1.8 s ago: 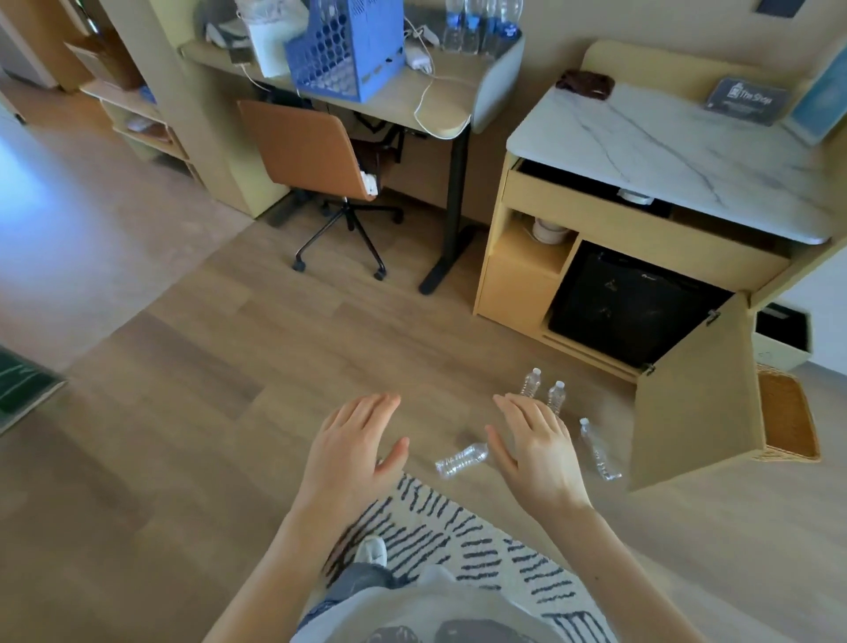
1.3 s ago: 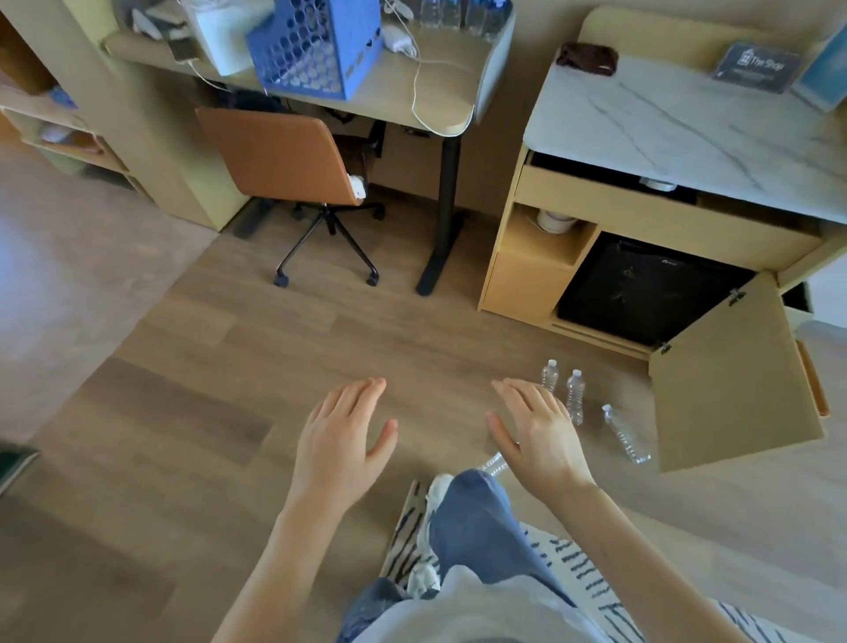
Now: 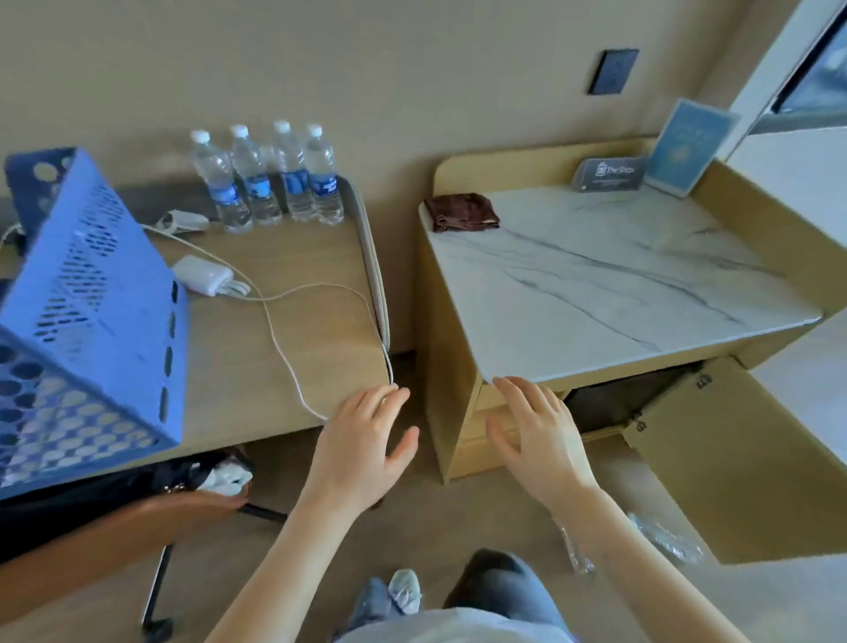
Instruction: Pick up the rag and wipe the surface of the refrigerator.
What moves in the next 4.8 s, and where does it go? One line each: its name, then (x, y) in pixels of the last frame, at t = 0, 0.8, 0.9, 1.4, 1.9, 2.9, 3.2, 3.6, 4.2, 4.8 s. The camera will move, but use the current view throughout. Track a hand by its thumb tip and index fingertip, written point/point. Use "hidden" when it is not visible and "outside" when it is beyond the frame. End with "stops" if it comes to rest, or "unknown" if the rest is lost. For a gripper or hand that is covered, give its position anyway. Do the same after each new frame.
dark brown rag: (462, 212) (462, 212) (462, 212) (462, 212) (453, 211) (497, 212) (523, 233) (550, 279) (538, 466) outside
left hand: (413, 425)/(405, 397) (482, 273)/(471, 260) (490, 253)/(477, 243) (478, 200)/(467, 195) (450, 199)/(441, 195) (472, 198)/(461, 200) (501, 238)/(491, 227) (518, 285)/(505, 270) (469, 481)/(475, 441) outside
right hand: (492, 417)/(499, 385) (525, 268)/(529, 255) (532, 255)/(534, 242) (505, 198)/(501, 186) (457, 199)/(453, 189) (491, 210)/(492, 189) (519, 230)/(523, 209) (543, 271)/(553, 248) (528, 448)/(553, 423) outside

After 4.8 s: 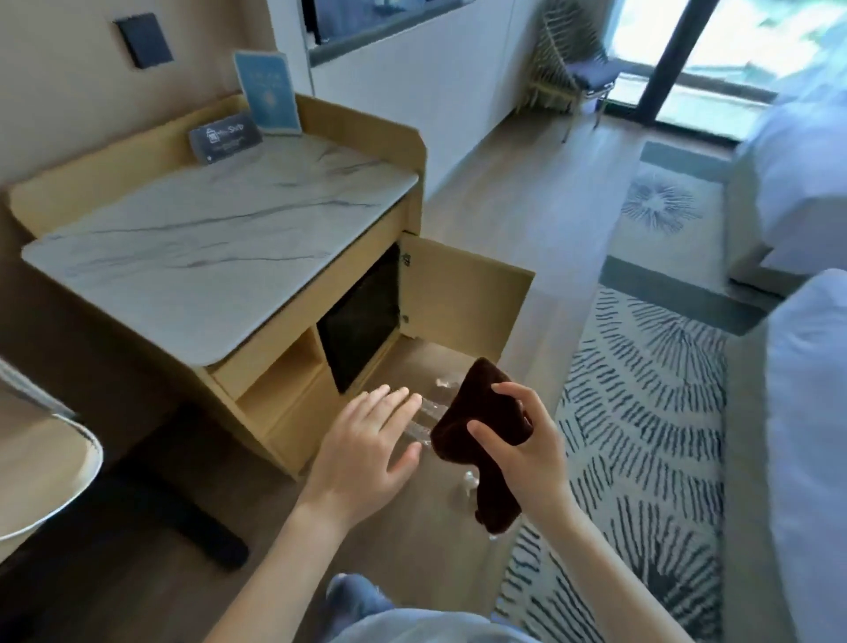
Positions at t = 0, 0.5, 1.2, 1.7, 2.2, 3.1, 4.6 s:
dark brown rag: (482, 434) (753, 528) (684, 276) (576, 217) (507, 207) (394, 316) (383, 283)
left hand: (416, 444)/(416, 403) (680, 505)/(660, 462) (630, 276)/(614, 260) (554, 243)/(530, 235) (494, 230)/(472, 222) (384, 334)/(372, 329) (358, 311)/(347, 294)
right hand: (470, 427)/(493, 390) (753, 517)/(779, 484) (681, 267)/(695, 244) (573, 215)/(573, 192) (502, 204)/(495, 184) (389, 319)/(386, 307) (376, 268)/(377, 260)

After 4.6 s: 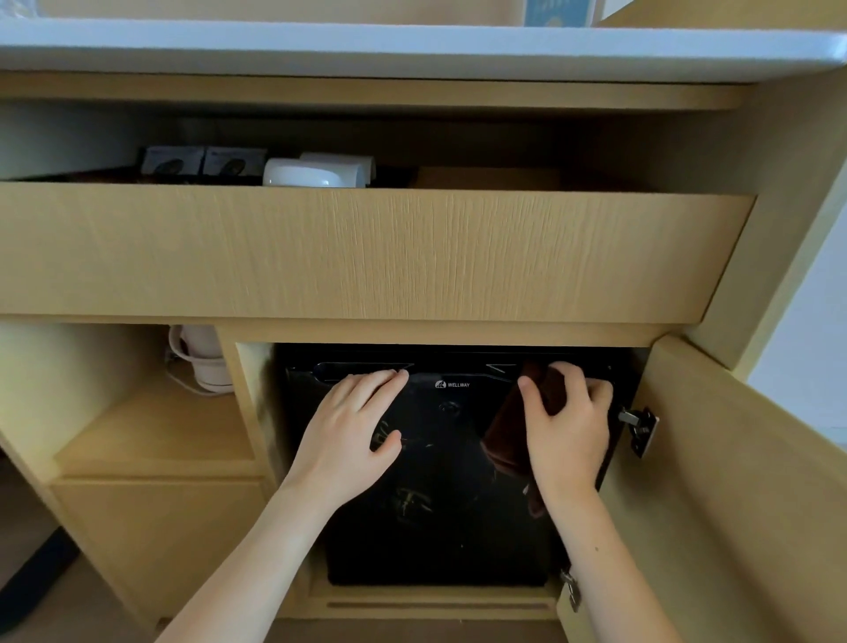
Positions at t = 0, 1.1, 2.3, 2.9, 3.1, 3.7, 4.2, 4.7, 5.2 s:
dark brown rag: (520, 431) (512, 433) (366, 431) (372, 443) (479, 435) (533, 444) (531, 440) (464, 462) (429, 490)
left hand: (395, 430)/(400, 373) (407, 433)/(400, 373) (335, 420)/(323, 369) (334, 429)/(320, 363) (339, 427)/(322, 362) (434, 427)/(426, 366) (432, 432)/(436, 366) (346, 463)/(345, 412) (335, 464)/(339, 416)
right hand: (526, 378)/(550, 367) (505, 386)/(526, 366) (360, 396)/(373, 374) (366, 386)/(379, 366) (473, 382)/(491, 365) (538, 394)/(559, 377) (548, 394)/(569, 377) (463, 425)/(476, 404) (429, 454)/(433, 434)

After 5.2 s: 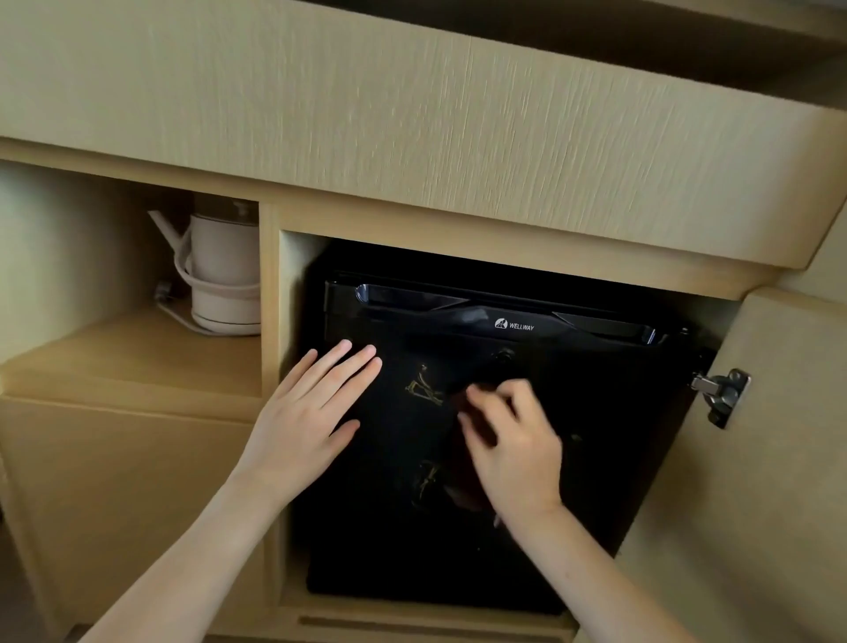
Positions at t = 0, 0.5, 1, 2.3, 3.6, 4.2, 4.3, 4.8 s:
dark brown rag: (467, 457) (444, 477) (440, 474) (405, 446) (338, 448) (346, 501) (344, 479) (350, 508)
left hand: (352, 421)/(372, 355) (352, 422)/(370, 354) (350, 422)/(368, 356) (343, 399)/(346, 327) (284, 388)/(265, 305) (269, 404)/(261, 324) stops
right hand: (469, 416)/(477, 392) (440, 432)/(444, 409) (435, 423)/(440, 401) (400, 395)/(406, 370) (322, 401)/(322, 379) (336, 459)/(336, 434) (338, 424)/(344, 400) (337, 466)/(336, 440)

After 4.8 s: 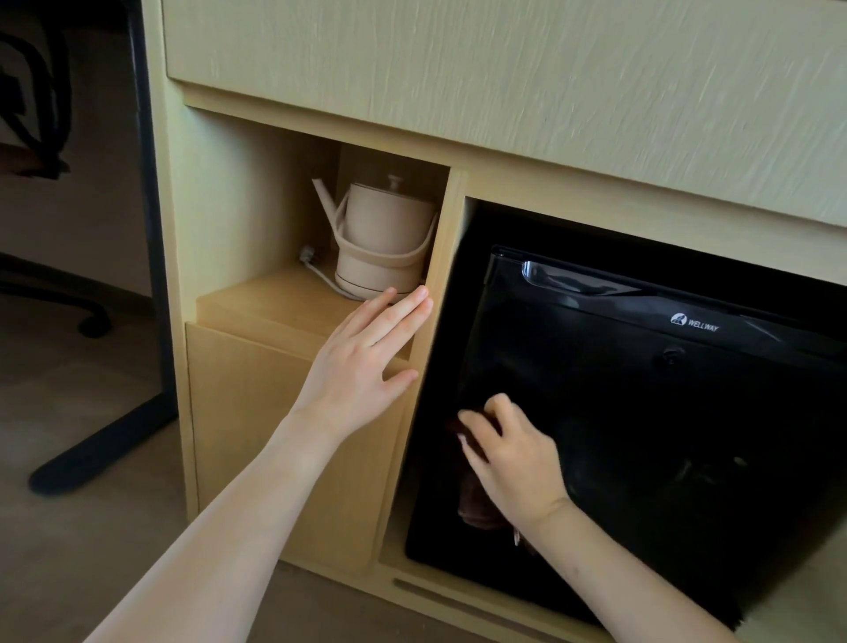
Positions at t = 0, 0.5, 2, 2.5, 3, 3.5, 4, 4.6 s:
dark brown rag: (478, 484) (504, 470) (625, 444) (658, 476) (657, 468) (726, 507) (737, 493) (753, 464)
left hand: (411, 368)/(424, 293) (418, 362)/(426, 295) (503, 389)/(519, 322) (509, 394)/(521, 322) (609, 407)/(650, 335) (618, 405)/(649, 345) stops
right hand: (466, 440)/(468, 414) (498, 419)/(503, 396) (625, 390)/(641, 369) (669, 423)/(685, 404) (669, 413)/(694, 399) (760, 449)/(785, 446) (790, 440)/(818, 441) (820, 409)/(845, 406)

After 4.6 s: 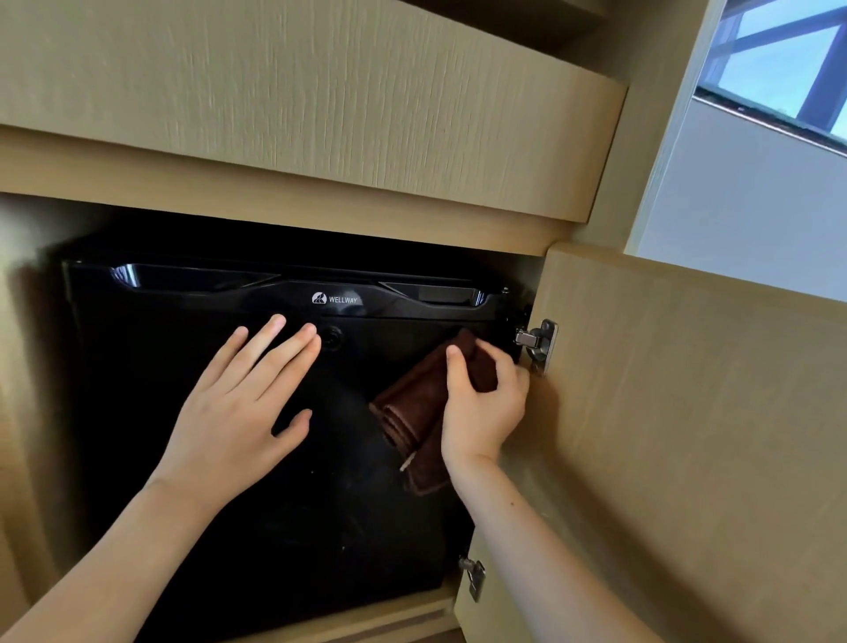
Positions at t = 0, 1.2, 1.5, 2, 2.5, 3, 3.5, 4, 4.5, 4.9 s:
dark brown rag: (423, 411) (355, 517) (343, 453) (310, 458) (306, 476) (282, 495) (268, 509) (251, 480) (274, 517) (371, 497)
left hand: (303, 398)/(309, 330) (263, 425)/(269, 365) (223, 448)/(236, 387) (205, 460)/(223, 397) (174, 476)/(196, 416) (167, 480)/(189, 421) (161, 483)/(182, 424) (157, 484)/(181, 426) (166, 482)/(192, 423) (276, 453)/(293, 397)
right hand: (456, 349)/(472, 340) (370, 464)/(386, 455) (359, 396)/(379, 387) (328, 402)/(351, 392) (309, 421)/(330, 401) (280, 440)/(296, 416) (269, 455)/(281, 430) (258, 420)/(277, 399) (268, 463)/(282, 439) (373, 445)/(386, 422)

